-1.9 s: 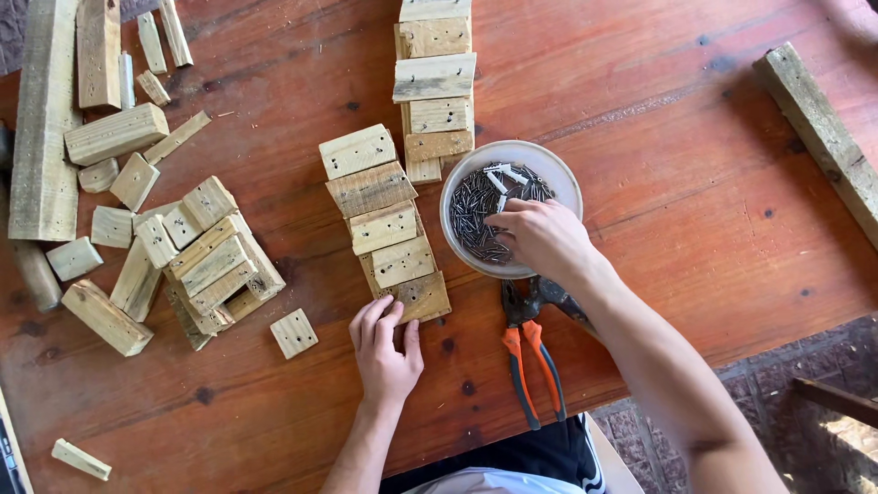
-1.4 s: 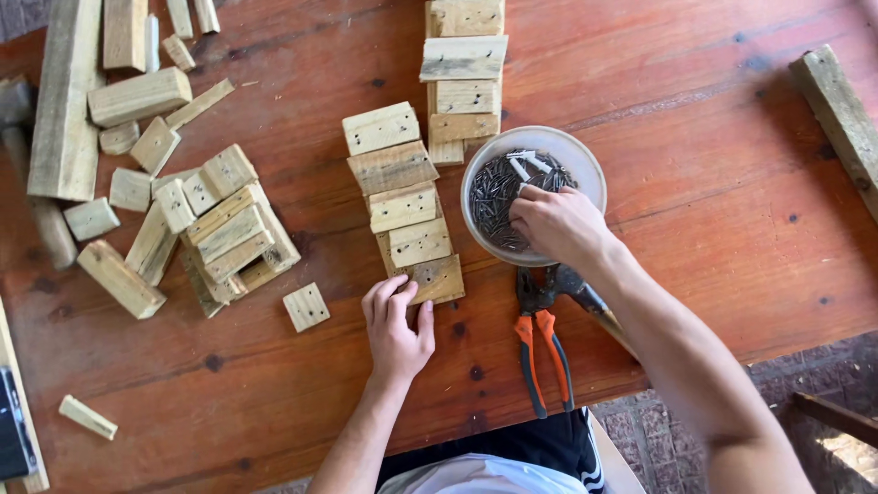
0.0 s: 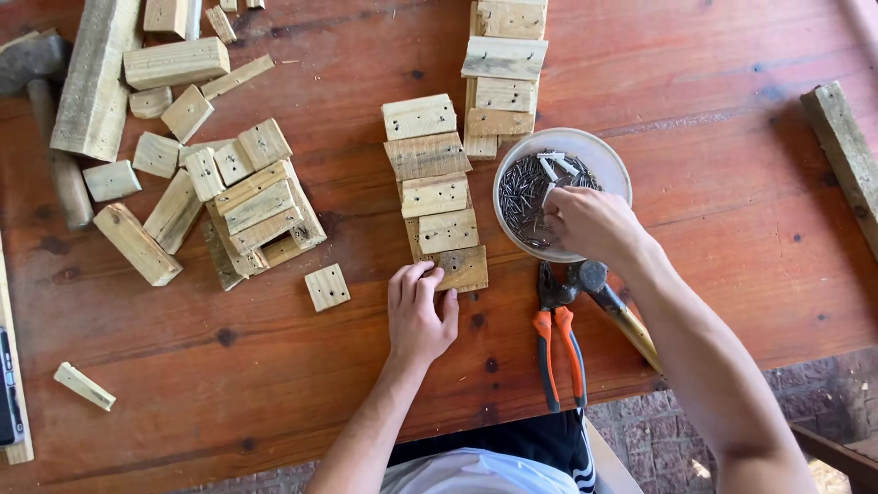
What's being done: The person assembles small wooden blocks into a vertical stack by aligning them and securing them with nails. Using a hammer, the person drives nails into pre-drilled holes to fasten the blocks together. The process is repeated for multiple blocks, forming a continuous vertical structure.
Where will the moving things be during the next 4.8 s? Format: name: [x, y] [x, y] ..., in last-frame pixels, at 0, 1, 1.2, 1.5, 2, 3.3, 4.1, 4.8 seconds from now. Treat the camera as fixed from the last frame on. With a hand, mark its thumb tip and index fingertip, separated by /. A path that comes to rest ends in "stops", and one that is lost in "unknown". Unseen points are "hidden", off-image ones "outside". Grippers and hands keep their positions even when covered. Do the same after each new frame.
ball-peen hammer with wooden handle: [612, 305] [612, 305] [612, 305] [612, 305] [603, 311] [519, 300] [585, 310] [594, 316]
round plastic tub of nails: [561, 193] [561, 193] [561, 193] [561, 193] [535, 197] stops
left hand: [451, 290]/[441, 274] [469, 278]/[466, 269] [468, 271]/[468, 263] [469, 271]/[470, 268] [467, 271]/[466, 267] [444, 285]/[432, 270] [458, 283]/[454, 265] [478, 193]/[482, 201]
right hand: [551, 222]/[556, 215] [473, 272]/[474, 264] [486, 288]/[481, 265] [587, 299]/[615, 268] [596, 313]/[591, 324] [512, 299]/[505, 292] [579, 316]/[580, 337] [584, 328]/[592, 300]

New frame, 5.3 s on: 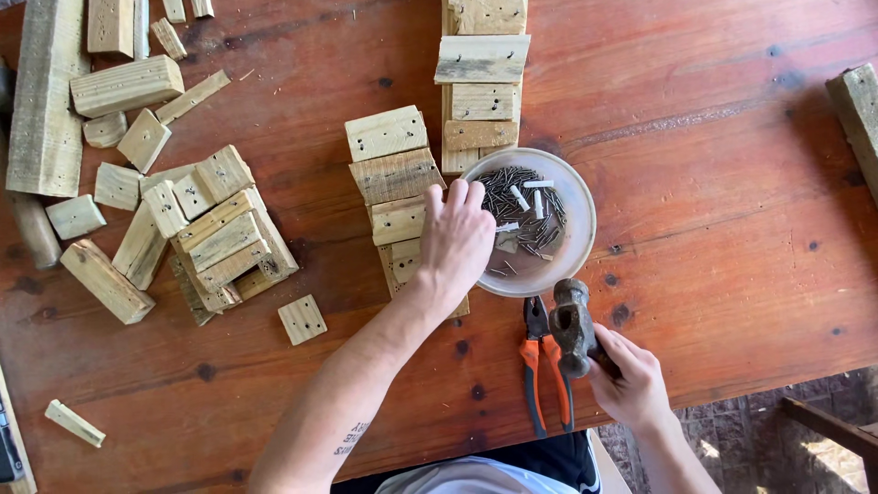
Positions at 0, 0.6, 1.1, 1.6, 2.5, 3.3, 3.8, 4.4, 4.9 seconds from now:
ball-peen hammer with wooden handle: [590, 346] [598, 343] [555, 363] [475, 337] [461, 336] [480, 333] [598, 338] [645, 319] [643, 326]
small metal nail: hidden [419, 285] [413, 301] [415, 304] hidden hidden hidden hidden hidden
left hand: [480, 227]/[476, 232] [414, 284]/[422, 282] [409, 308]/[410, 295] [414, 310]/[401, 286] [396, 337]/[379, 311] [356, 377]/[362, 371] [396, 356]/[386, 333] [403, 358]/[390, 336] [398, 340]/[388, 329]
right hand: [585, 360]/[587, 326] [588, 355]/[588, 330] [541, 386]/[542, 353] [462, 357]/[457, 363] [439, 356]/[441, 324] [465, 361]/[459, 357] [575, 370]/[582, 340] [619, 325]/[639, 307] [439, 327]/[438, 312]

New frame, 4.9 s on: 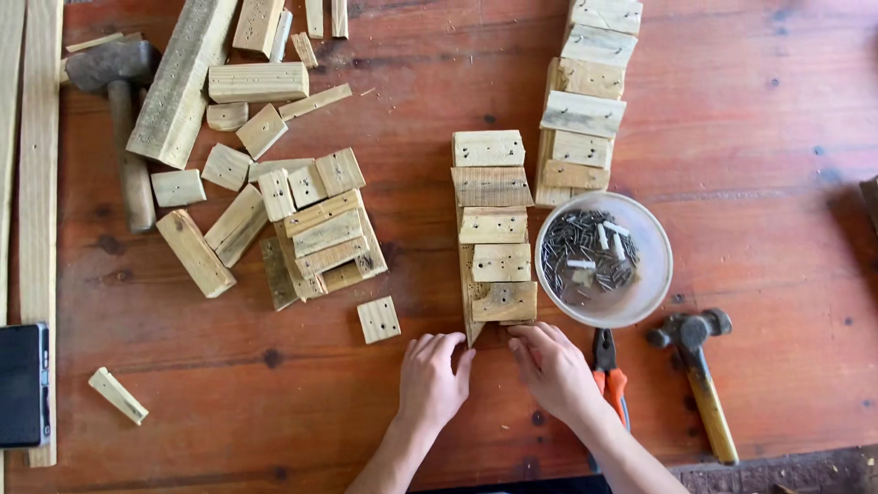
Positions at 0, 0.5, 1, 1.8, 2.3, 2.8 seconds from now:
long wooden assembly of five nailed blocks: [492, 226] [485, 92] stops
short wide assembly of wooden blocks: [324, 225] [324, 225] [324, 225] [432, 264] [447, 274] [491, 291]
small square wooden block with holes: [379, 320] [379, 320] [379, 320] [379, 320] [394, 351] [374, 344]
left hand: [471, 351]/[462, 340] [446, 283]/[442, 256] [292, 291]/[273, 270] [393, 345]/[399, 318] [409, 371]/[380, 341] [388, 363]/[364, 337]
right hand: [515, 344]/[512, 330] [490, 295]/[494, 261] [387, 280]/[391, 245] [478, 312]/[496, 285] [471, 329]/[501, 298] [508, 367]/[547, 340]

